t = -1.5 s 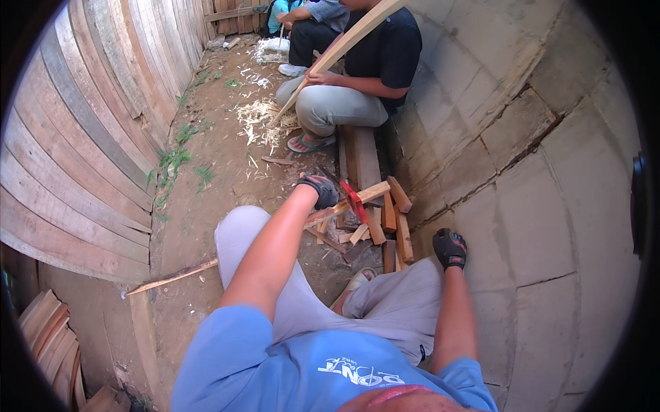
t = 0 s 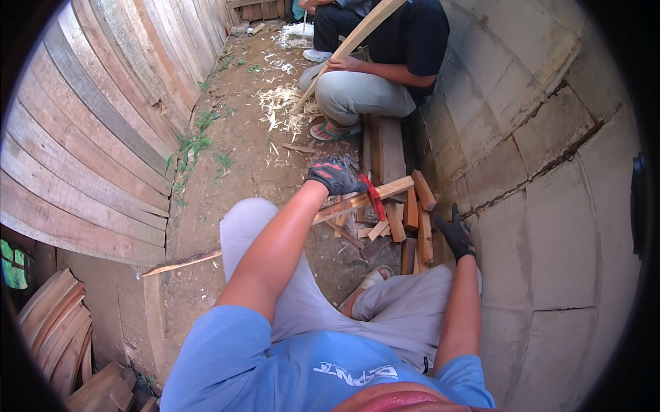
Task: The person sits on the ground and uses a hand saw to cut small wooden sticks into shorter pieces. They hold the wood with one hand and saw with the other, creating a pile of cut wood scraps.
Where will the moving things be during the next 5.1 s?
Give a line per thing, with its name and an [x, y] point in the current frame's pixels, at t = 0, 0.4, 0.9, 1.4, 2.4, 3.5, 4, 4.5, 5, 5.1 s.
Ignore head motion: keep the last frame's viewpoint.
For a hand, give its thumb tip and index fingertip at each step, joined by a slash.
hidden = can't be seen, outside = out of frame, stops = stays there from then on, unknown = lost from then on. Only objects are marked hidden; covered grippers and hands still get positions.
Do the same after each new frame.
left hand: [367, 189]/[347, 158] [375, 169]/[350, 129] [305, 98]/[347, 106] [285, 93]/[343, 98] [342, 129]/[352, 103] [338, 133]/[326, 134] stops
right hand: [434, 218]/[457, 206] [441, 216]/[458, 205] [499, 206]/[468, 191] [497, 203]/[462, 192] [488, 201]/[465, 189] unknown

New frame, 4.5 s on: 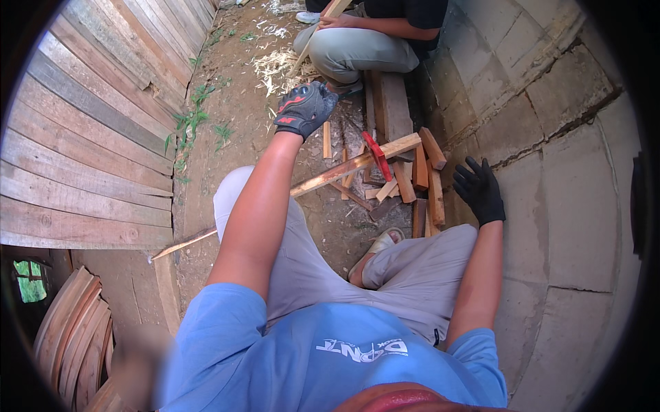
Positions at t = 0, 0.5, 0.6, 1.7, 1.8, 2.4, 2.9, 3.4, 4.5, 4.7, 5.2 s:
long wooden stick: [303, 187] [303, 187] [303, 187] [303, 187] [303, 187] [303, 187] [303, 187] [303, 187] [373, 162] [375, 162] [399, 149]
left hand: [337, 95]/[322, 96] [336, 95]/[324, 96] [335, 95]/[324, 96] [326, 96]/[320, 94] [324, 99]/[318, 99] [352, 138]/[332, 127] [358, 146]/[347, 137] [361, 146]/[353, 136] [356, 181]/[340, 169] [351, 173]/[340, 166] [344, 169]/[337, 165]
right hand: [486, 160]/[466, 158] [483, 161]/[465, 161] [482, 161]/[463, 161] [479, 161]/[462, 162] [478, 161]/[462, 161] [485, 158]/[461, 161] [485, 159]/[460, 164] [419, 172]/[428, 155] [372, 160]/[382, 140] [370, 159]/[381, 140] [366, 161]/[378, 141]

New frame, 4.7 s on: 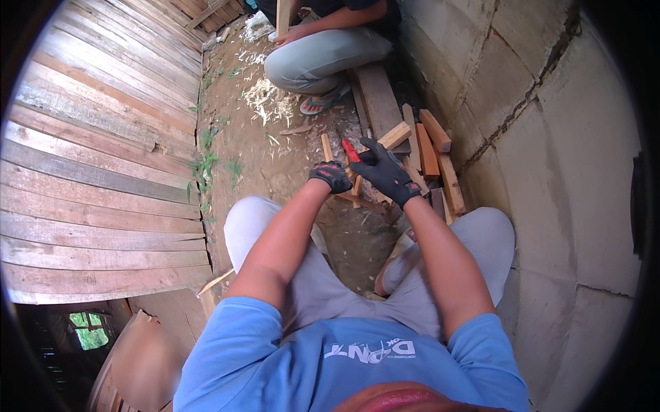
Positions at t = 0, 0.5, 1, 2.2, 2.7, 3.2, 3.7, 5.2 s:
red-handled hand saw: [348, 146] [348, 148] [346, 150] [340, 147] [337, 143] [364, 187] [352, 193] [343, 160]
long wooden stick: [352, 172] [380, 148] [377, 149] [285, 210] [278, 214] [283, 211] stops
left hand: [347, 184]/[337, 178] [341, 181]/[336, 177] [337, 186]/[331, 174] [362, 181]/[352, 172] [356, 178]/[354, 171] stops
right hand: [351, 168]/[363, 142] [345, 172]/[359, 145] [345, 177]/[357, 151] [359, 177]/[368, 147] [360, 165]/[365, 145] [397, 207]/[401, 185] [396, 213]/[399, 188] [373, 167]/[378, 155]

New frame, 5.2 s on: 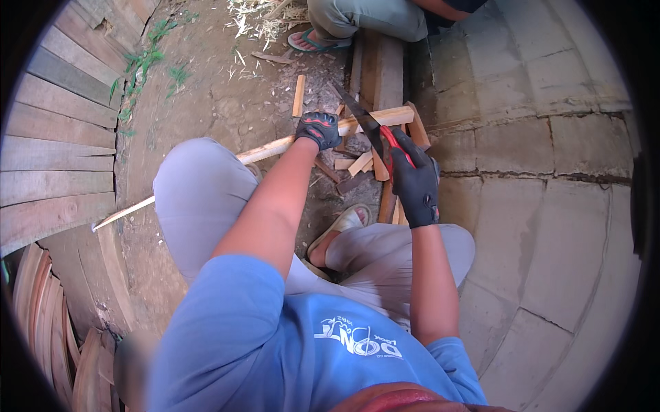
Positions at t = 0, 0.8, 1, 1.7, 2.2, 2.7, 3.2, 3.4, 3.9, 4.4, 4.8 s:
red-handled hand saw: [377, 130] [358, 103] [362, 111] [411, 198] [367, 122] [365, 112] [372, 133] [380, 143] [406, 186] [365, 107] [363, 110]
right hand: [396, 150]/[396, 138] [367, 111]/[372, 100] [372, 135]/[376, 120] [428, 236]/[432, 213] [382, 141]/[383, 127] [380, 123]/[382, 114] [379, 159]/[381, 141] [393, 174]/[394, 155] [419, 219]/[421, 198] [373, 130]/[373, 116] [370, 134]/[372, 118]

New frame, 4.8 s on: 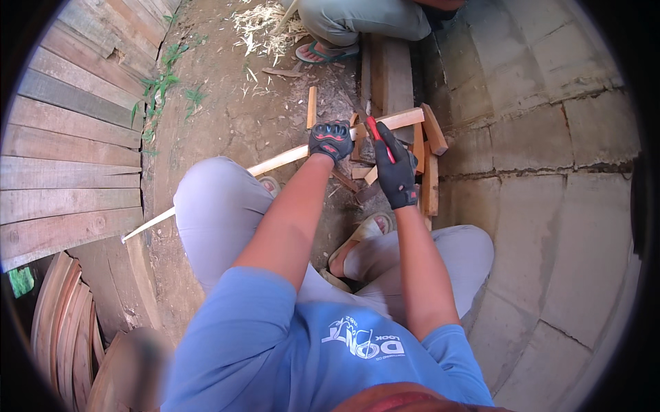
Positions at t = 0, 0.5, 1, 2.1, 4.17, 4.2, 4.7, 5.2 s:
red-handled hand saw: [369, 118] [415, 203] [391, 161] [418, 218] [367, 116] [367, 116] [372, 119] [413, 212]
right hand: [378, 142]/[380, 126] [428, 235]/[429, 213] [409, 190]/[409, 170] [436, 255]/[437, 232] [379, 143]/[382, 126] [379, 143]/[382, 125] [385, 147]/[386, 129] [430, 249]/[433, 224]

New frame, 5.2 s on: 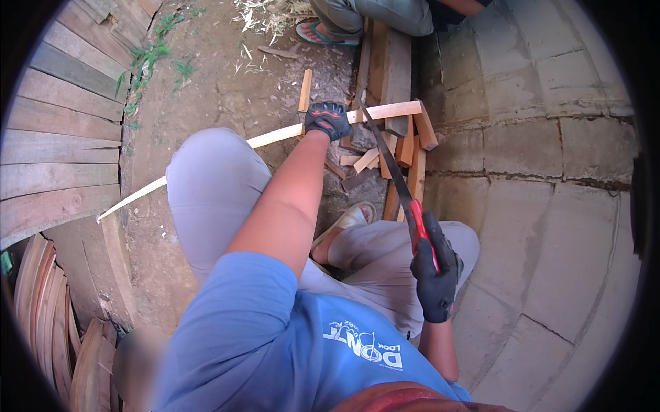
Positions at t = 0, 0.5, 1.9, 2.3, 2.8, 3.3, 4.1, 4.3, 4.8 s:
red-handled hand saw: [408, 203] [388, 142] [359, 93] [364, 100] [370, 114] [407, 186] [356, 92] [358, 93] [416, 210]
long wooden stick: [275, 136] [276, 137] [273, 146] stops
left hand: [346, 127]/[341, 115] [345, 122]/[340, 115] [343, 126]/[343, 122] [351, 134]/[344, 123] [350, 133]/[345, 124] [350, 134]/[345, 123] [351, 133]/[345, 127] [350, 134]/[345, 126] [351, 133]/[344, 122]
right hand: [423, 240]/[426, 216] [408, 176]/[411, 157] [370, 113]/[372, 98] [375, 124]/[376, 109] [383, 142]/[385, 125] [426, 219]/[427, 199] [365, 100]/[367, 92] [370, 107]/[372, 96] [437, 243]/[439, 221]

